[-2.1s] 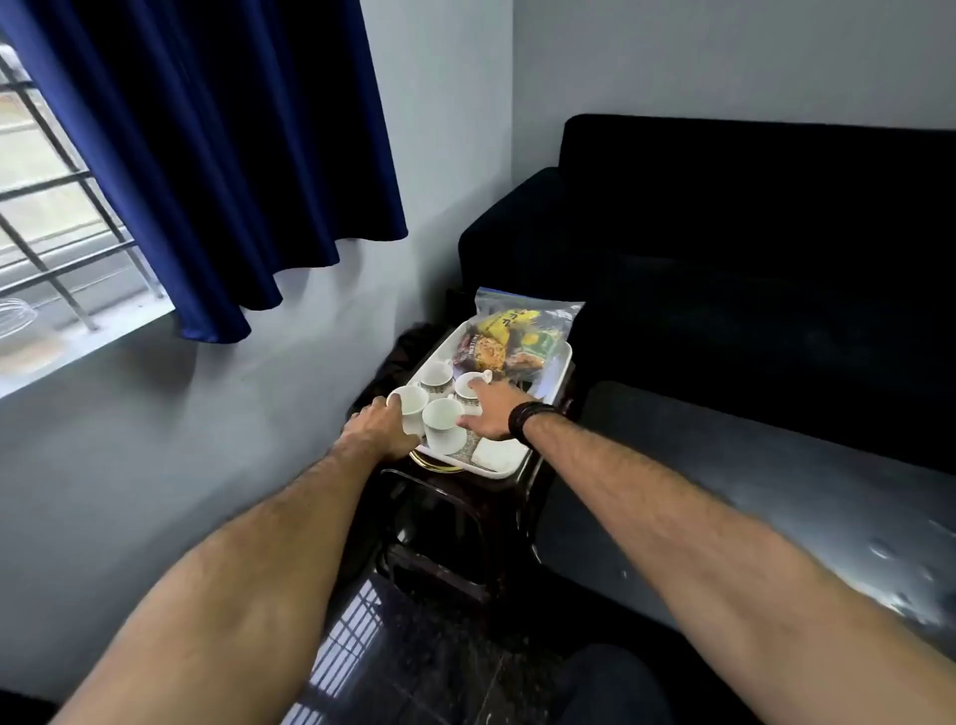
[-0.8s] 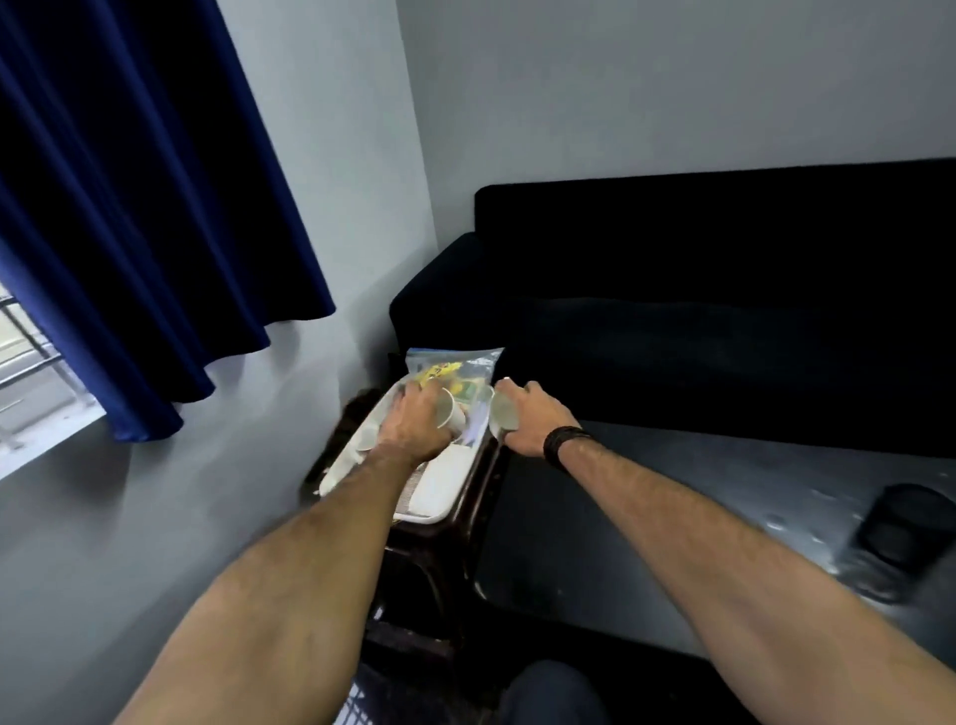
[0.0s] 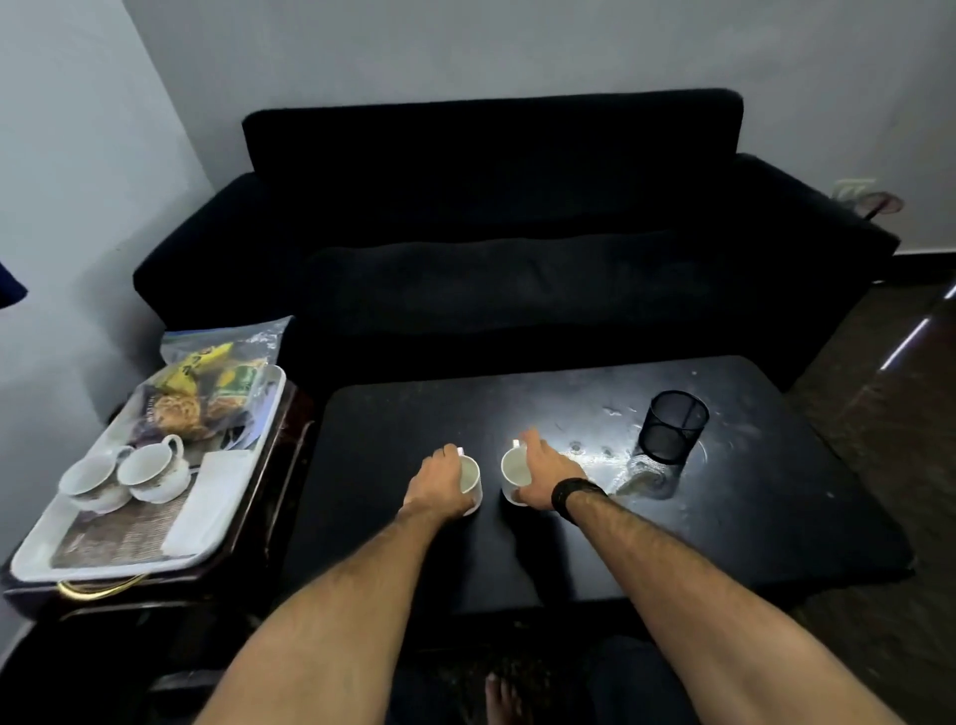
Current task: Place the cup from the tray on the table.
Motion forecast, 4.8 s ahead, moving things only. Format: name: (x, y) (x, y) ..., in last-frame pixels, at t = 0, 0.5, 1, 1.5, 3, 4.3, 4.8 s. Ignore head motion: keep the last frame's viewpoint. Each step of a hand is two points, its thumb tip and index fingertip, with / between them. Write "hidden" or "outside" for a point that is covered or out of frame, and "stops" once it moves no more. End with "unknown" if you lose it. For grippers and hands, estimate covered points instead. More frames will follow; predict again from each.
white straight-sided mug: (468, 481) (481, 464) stops
white straight-sided mug: (515, 474) (526, 460) stops
rounded white patterned teacup: (94, 483) (94, 483) (94, 483) (94, 483) (106, 420) (475, 411) (476, 413)
rounded white patterned teacup: (154, 471) (154, 471) (154, 471) (154, 471) (182, 397) (516, 402) (516, 407)
left hand: (475, 490)/(455, 458) (494, 480)/(469, 456) (491, 499)/(448, 439) (266, 476)/(232, 438) (140, 427)/(85, 419) (494, 416)/(456, 403) (496, 418)/(454, 405)
right hand: (510, 492)/(524, 447) (522, 476)/(534, 435) (528, 474)/(537, 410) (345, 448)/(345, 394) (176, 428)/(193, 371) (511, 411)/(524, 373) (508, 419)/(526, 380)

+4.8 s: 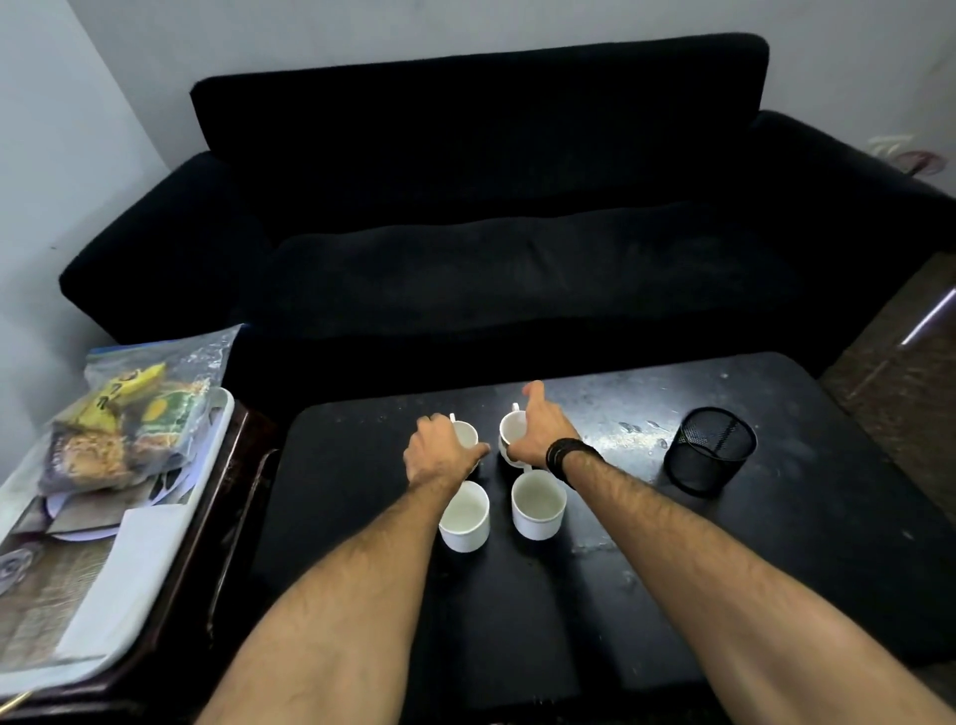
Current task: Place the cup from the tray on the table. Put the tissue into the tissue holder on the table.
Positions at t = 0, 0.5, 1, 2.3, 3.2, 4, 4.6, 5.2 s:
folded white tissue: (122, 582) (122, 582) (122, 582) (145, 480) (663, 533) (668, 531) (749, 448) (737, 420)
left hand: (489, 446)/(439, 430) (419, 419)/(367, 401) (150, 544)/(99, 525) (119, 592)/(58, 584) (659, 646)/(633, 571) (641, 591)/(612, 529) (636, 585)/(601, 524) (639, 586)/(601, 522)
right hand: (504, 448)/(524, 397) (449, 409)/(483, 356) (219, 499)/(264, 436) (159, 462)/(197, 443) (686, 513)/(682, 476) (719, 523)/(723, 515) (775, 440)/(772, 424) (751, 411)/(738, 396)

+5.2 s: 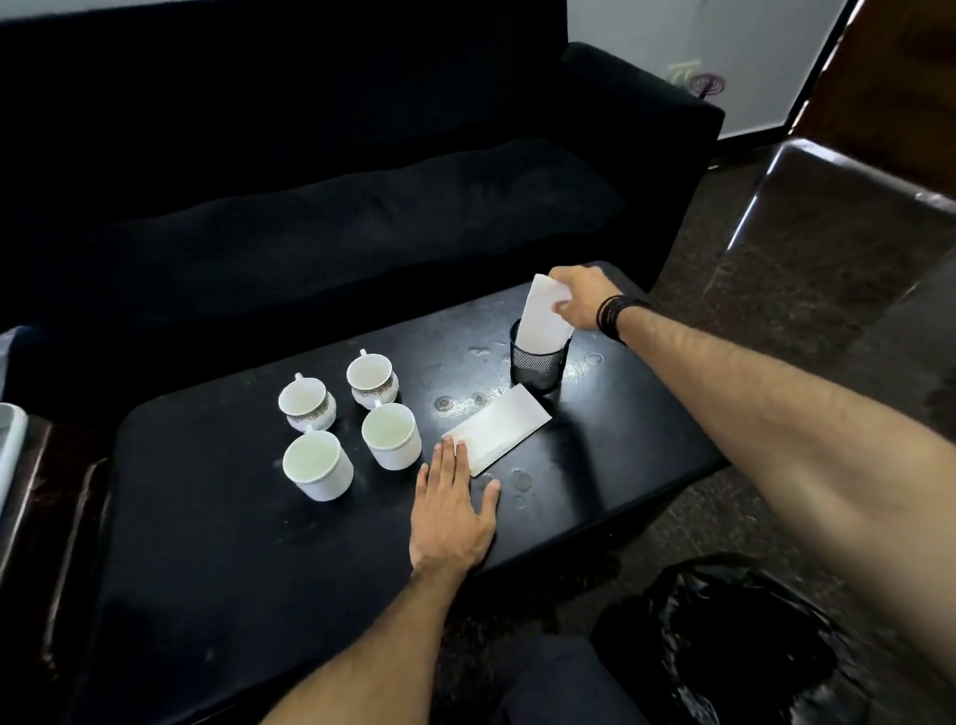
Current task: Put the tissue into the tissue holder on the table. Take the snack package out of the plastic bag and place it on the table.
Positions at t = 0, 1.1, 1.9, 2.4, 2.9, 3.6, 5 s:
folded white tissue: (497, 428) (493, 427) (550, 284) (536, 318) stops
left hand: (491, 481)/(456, 438) (493, 482)/(457, 439) (491, 479)/(449, 439) (492, 480)/(450, 439) (492, 480)/(450, 438) (492, 467)/(455, 417) outside
right hand: (561, 307)/(550, 297) (505, 418)/(535, 415) (572, 275)/(572, 269) (550, 323)/(549, 287) (531, 320)/(537, 276) (460, 337)/(475, 281) outside

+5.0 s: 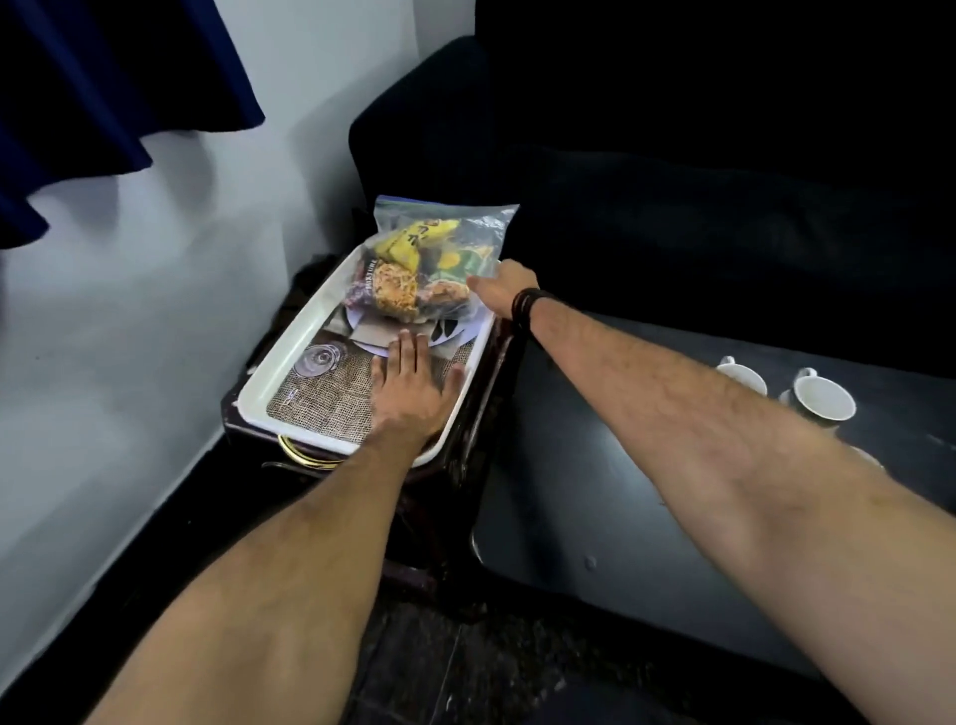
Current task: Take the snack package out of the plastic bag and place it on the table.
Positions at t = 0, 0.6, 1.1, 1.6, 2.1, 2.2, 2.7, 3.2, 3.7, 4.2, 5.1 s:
clear zip plastic bag: (430, 260) (419, 264) (585, 187) (635, 391) (632, 442) (645, 456) (699, 519) (691, 541) (685, 533) (678, 545) (672, 507)
yellow snack packet: (414, 242) (410, 239) (566, 143) hidden hidden hidden hidden hidden hidden (631, 451) (617, 456)
green snack packet: (453, 275) (417, 289) (560, 234) hidden hidden hidden hidden hidden hidden hidden hidden
orange and dark snack packet: (388, 286) (373, 294) (515, 239) hidden hidden hidden hidden hidden hidden hidden (602, 550)
left hand: (457, 367)/(416, 334) (457, 365)/(415, 333) (466, 319)/(430, 312) (691, 346)/(576, 359) (668, 420)/(601, 406) (642, 410)/(601, 408) (658, 452)/(668, 467) (681, 447)/(668, 468) (654, 454)/(615, 461) (658, 452)/(601, 482) (576, 429)/(532, 387)
right hand: (468, 274)/(496, 270) (428, 248)/(443, 263) (609, 168)/(610, 169) (605, 462)/(597, 472) (613, 520)/(609, 451) (615, 528)/(605, 438) (686, 448)/(694, 443) (724, 452)/(710, 453) (739, 458)/(748, 443) (671, 434)/(670, 440) (753, 432)/(760, 375)

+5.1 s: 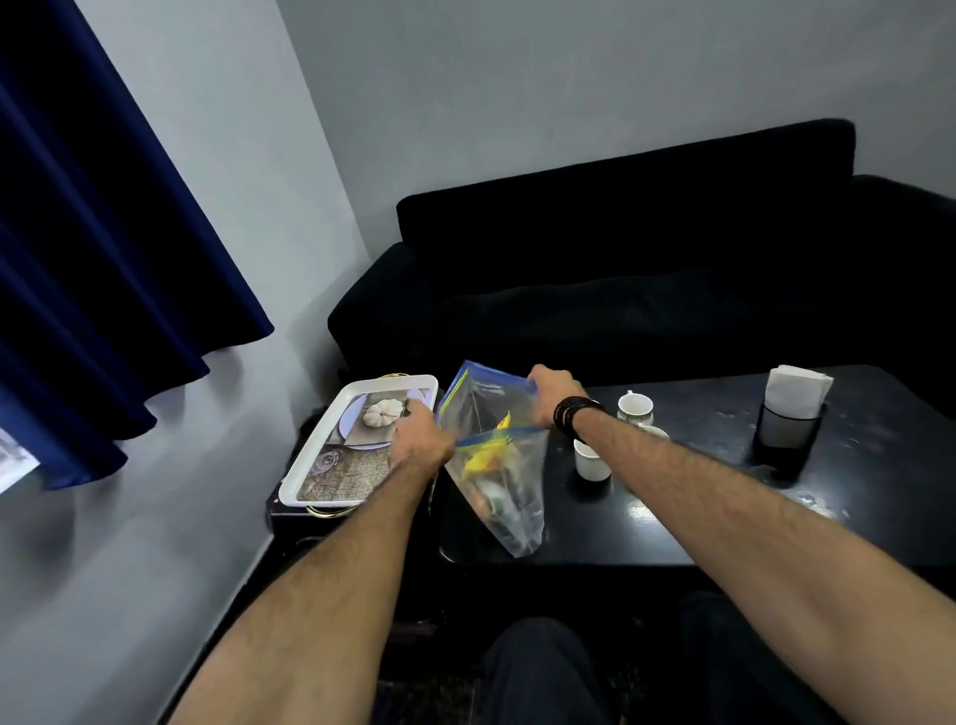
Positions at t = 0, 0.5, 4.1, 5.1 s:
clear zip plastic bag: (496, 456) (500, 504) (524, 462) (440, 424)
yellow snack packet: (487, 451) (503, 497) (534, 419) (541, 432)
green snack packet: hidden (460, 550) (518, 449) (524, 487)
orange and dark snack packet: (481, 495) (461, 532) (490, 458) (387, 430)
left hand: (445, 432)/(425, 420) (461, 445)/(454, 420) (488, 443)/(497, 461) (382, 452)/(392, 438)
right hand: (526, 414)/(530, 390) (537, 414)/(525, 387) (541, 448)/(535, 424) (543, 482)/(519, 446)

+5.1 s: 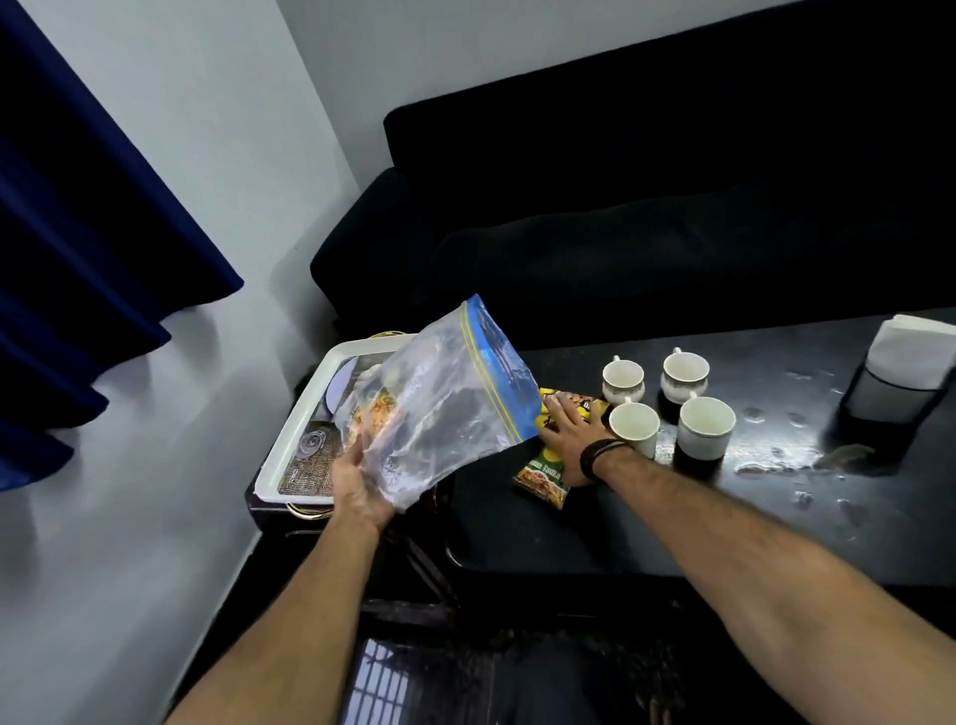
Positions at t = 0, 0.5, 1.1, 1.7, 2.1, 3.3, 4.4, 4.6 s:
clear zip plastic bag: (441, 404) (492, 401) (484, 390) (385, 387) (416, 393) (445, 371) (792, 319) outside
orange and dark snack packet: (373, 416) (417, 407) (506, 375) (502, 425) (504, 442) (516, 450) stops
left hand: (370, 443)/(381, 424) (403, 419)/(420, 416) (392, 400)/(418, 406) (315, 423)/(338, 417) (352, 416)/(361, 414) (414, 356)/(426, 350) (794, 375)/(803, 355) (883, 380)/(865, 344)
right hand: (571, 468)/(540, 422) (521, 371)/(507, 368) (523, 362)/(528, 347) (495, 430)/(516, 381) (526, 439)/(520, 400) (489, 340)/(479, 337) (751, 331)/(773, 297) outside

